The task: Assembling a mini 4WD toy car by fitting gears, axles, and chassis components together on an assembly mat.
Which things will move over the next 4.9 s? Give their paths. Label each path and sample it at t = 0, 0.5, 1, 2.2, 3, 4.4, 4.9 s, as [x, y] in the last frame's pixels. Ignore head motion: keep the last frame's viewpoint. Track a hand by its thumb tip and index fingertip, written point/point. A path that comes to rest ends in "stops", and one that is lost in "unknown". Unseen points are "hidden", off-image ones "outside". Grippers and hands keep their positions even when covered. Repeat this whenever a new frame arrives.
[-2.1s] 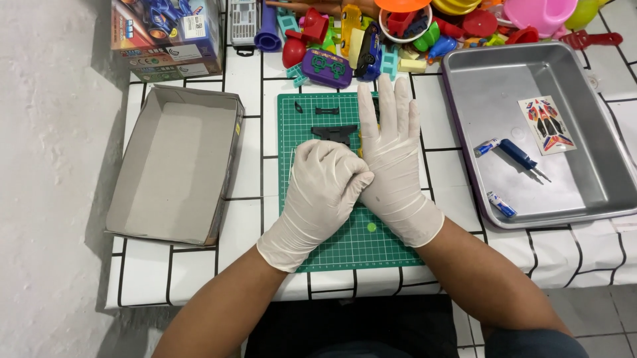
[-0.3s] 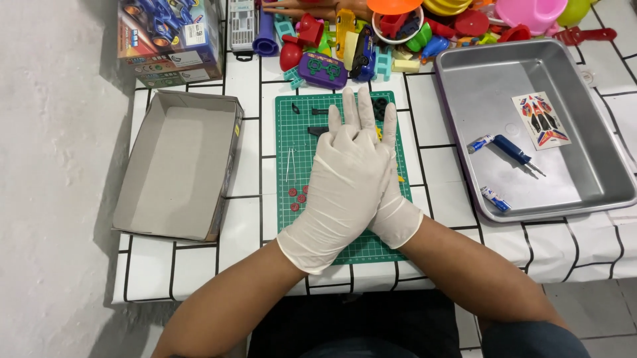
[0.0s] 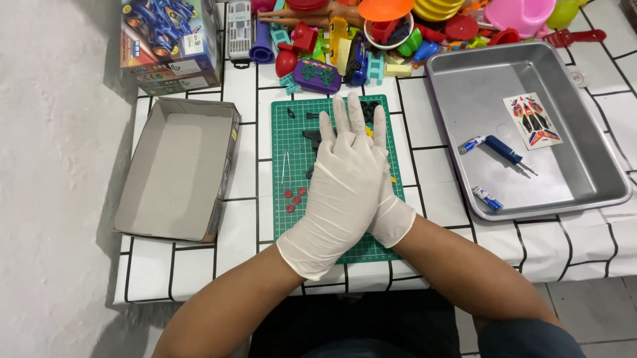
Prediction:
left hand: [317, 155]/[326, 111] [371, 169]/[365, 152] [233, 135]/[290, 70] [282, 201]/[312, 92] [295, 208]/[315, 99] [341, 144]/[337, 97] [350, 152]/[358, 108]
right hand: [353, 153]/[338, 112] [316, 158]/[319, 113] [359, 136]/[357, 100] [314, 184]/[327, 193] [316, 183]/[321, 190] [317, 168]/[323, 172] [326, 161]/[330, 163]

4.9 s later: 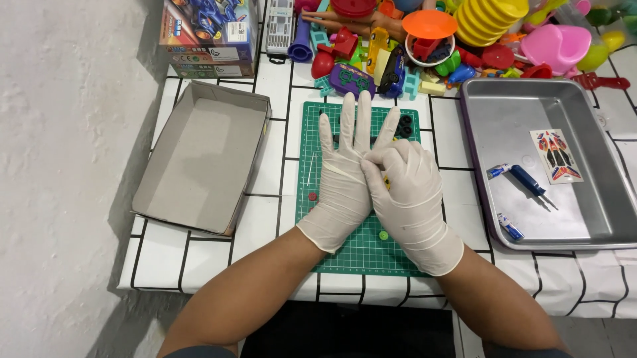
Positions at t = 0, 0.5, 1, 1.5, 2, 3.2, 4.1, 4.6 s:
left hand: [382, 155]/[399, 112] [382, 147]/[394, 102] [378, 140]/[384, 95] [389, 139]/[370, 85] [225, 94]/[280, 32] [173, 191]/[305, 95] [311, 115]/[326, 108] [309, 125]/[303, 150]
right hand: [364, 160]/[369, 163] [347, 174]/[355, 171] [346, 173]/[351, 174] [327, 200]/[325, 198] [333, 232]/[334, 207] [307, 343]/[305, 331] [450, 105]/[426, 111] [424, 130]/[425, 159]

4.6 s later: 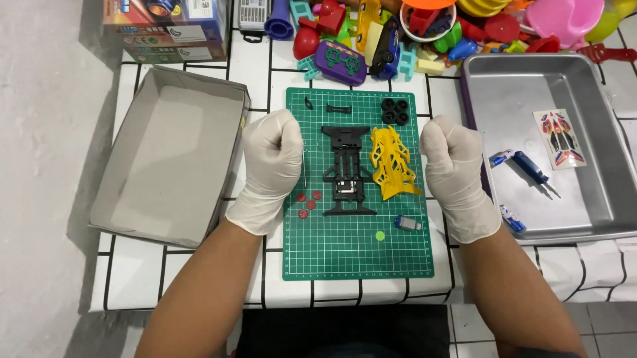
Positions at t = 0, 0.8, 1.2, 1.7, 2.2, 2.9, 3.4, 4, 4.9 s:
small silver and blue motor: [407, 223] [406, 217] [371, 163] [354, 150] [366, 169] [349, 183] [348, 186] [348, 185] [340, 186]
left hand: [296, 121]/[291, 152] [360, 177]/[368, 158] [367, 181]/[363, 156] [345, 152]/[349, 137] [362, 169]/[367, 154] [333, 202]/[337, 158] [339, 213]/[334, 170] [337, 212]/[331, 176] [333, 208]/[329, 178]
right hand: [428, 123]/[430, 157] [408, 225]/[410, 211] [375, 166]/[378, 158] [364, 170]/[361, 131] [373, 173]/[371, 163] [352, 191]/[346, 179] [351, 193]/[345, 182] [350, 193]/[345, 183] [344, 190]/[341, 186]

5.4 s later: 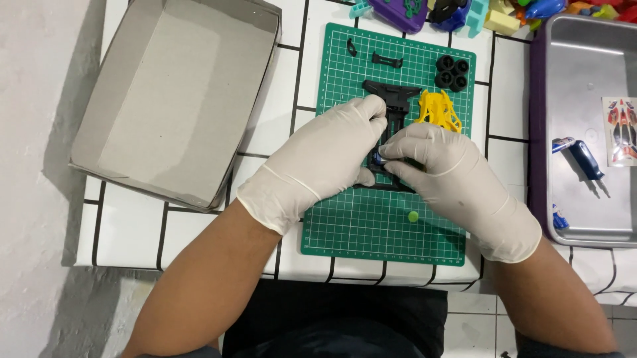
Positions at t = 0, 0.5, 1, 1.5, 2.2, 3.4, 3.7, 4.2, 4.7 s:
thin metal axle: hidden hidden hidden hidden hidden [336, 117] [398, 94] [522, 77] [488, 86]
left hand: [365, 180]/[369, 146] [367, 183]/[370, 145] [370, 184]/[375, 136] [371, 185]/[387, 129] [362, 82]/[364, 72] [327, 119]/[317, 128] [395, 105]/[385, 115] [508, 84]/[505, 86] [445, 80]/[446, 65]
right hand: [389, 164]/[382, 157] [390, 164]/[383, 155] [411, 154]/[403, 144] [399, 160]/[394, 160] [487, 94]/[476, 111] [508, 86]/[498, 93] [464, 100]/[463, 89] [511, 79]/[517, 85] [549, 75]/[552, 78]

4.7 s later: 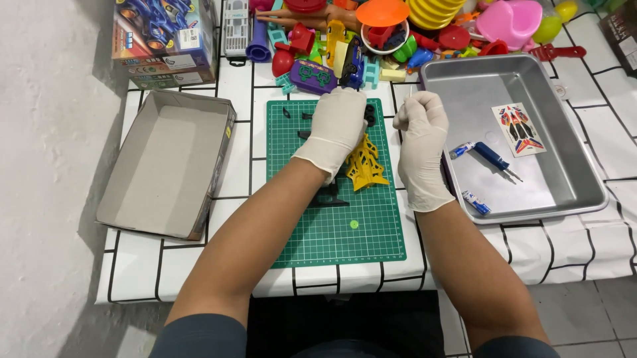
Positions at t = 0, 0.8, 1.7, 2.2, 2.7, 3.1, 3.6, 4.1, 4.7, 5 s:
thin metal axle: [358, 117] [337, 131] [331, 140] [331, 140] [330, 140] [330, 141] [331, 146] [334, 153] [332, 145] [319, 117]
black toy wheel: hidden [308, 118] [320, 133] [318, 132] [318, 133] [319, 133] [320, 144] [324, 150] [321, 141] [302, 128]
left hand: [361, 120]/[357, 110] [310, 119]/[308, 104] [315, 134]/[318, 129] [314, 132]/[317, 131] [314, 133]/[315, 132] [315, 133]/[316, 132] [320, 144]/[320, 131] [324, 150]/[324, 138] [321, 145]/[317, 129] [305, 133]/[301, 113]
right hand: [407, 102]/[407, 103] [348, 130]/[344, 127] [340, 143]/[332, 143] [341, 140]/[334, 141] [338, 140]/[331, 140] [338, 139]/[330, 139] [339, 145]/[333, 149] [340, 150]/[335, 155] [336, 144]/[330, 138] [341, 132]/[340, 111]

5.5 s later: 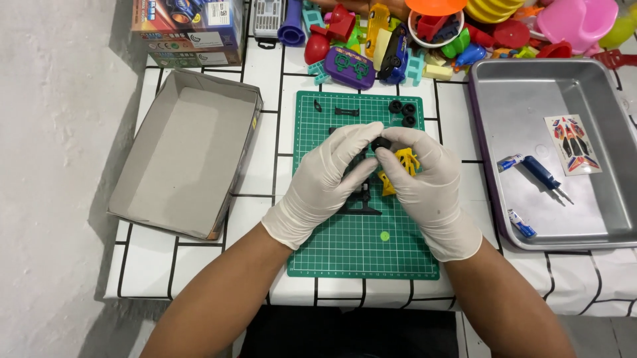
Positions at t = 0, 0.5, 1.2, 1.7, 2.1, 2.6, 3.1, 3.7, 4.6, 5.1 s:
small silver and blue motor: [354, 186] [354, 186] [354, 186] [354, 186] [354, 186] [354, 186] [354, 188] [353, 217] [376, 253] [376, 253]
black toy car chassis: [359, 183] [359, 183] [359, 183] [359, 183] [359, 183] [360, 179] [354, 179] [340, 217] [359, 258] [367, 255]
thin metal axle: [400, 113] [428, 104] [440, 101] [445, 98] [454, 88] [447, 90] [448, 91] [451, 92] [394, 247] [401, 275]
black toy wheel: [381, 145] [422, 125] [434, 121] [440, 120] [444, 116] [438, 120] [439, 120] [441, 121] [404, 275] [412, 302]
small green gear: [385, 237] [385, 237] hidden hidden [353, 141] hidden hidden [329, 190] [325, 250] [370, 239]
left hand: [374, 157]/[380, 122] [397, 230]/[389, 216] [395, 246]/[383, 238] [388, 186]/[383, 185] [351, 134]/[353, 136] [362, 160]/[359, 158] [356, 154]/[348, 157] [324, 181]/[325, 186] [319, 248]/[322, 246] [363, 232]/[376, 232]
right hand: [380, 148]/[387, 130] [423, 125]/[432, 115] [432, 119]/[440, 110] [441, 119]/[449, 106] [442, 116]/[453, 105] [436, 117]/[444, 113] [437, 119]/[446, 113] [441, 120]/[449, 113] [401, 275]/[402, 263] [414, 304]/[413, 294]

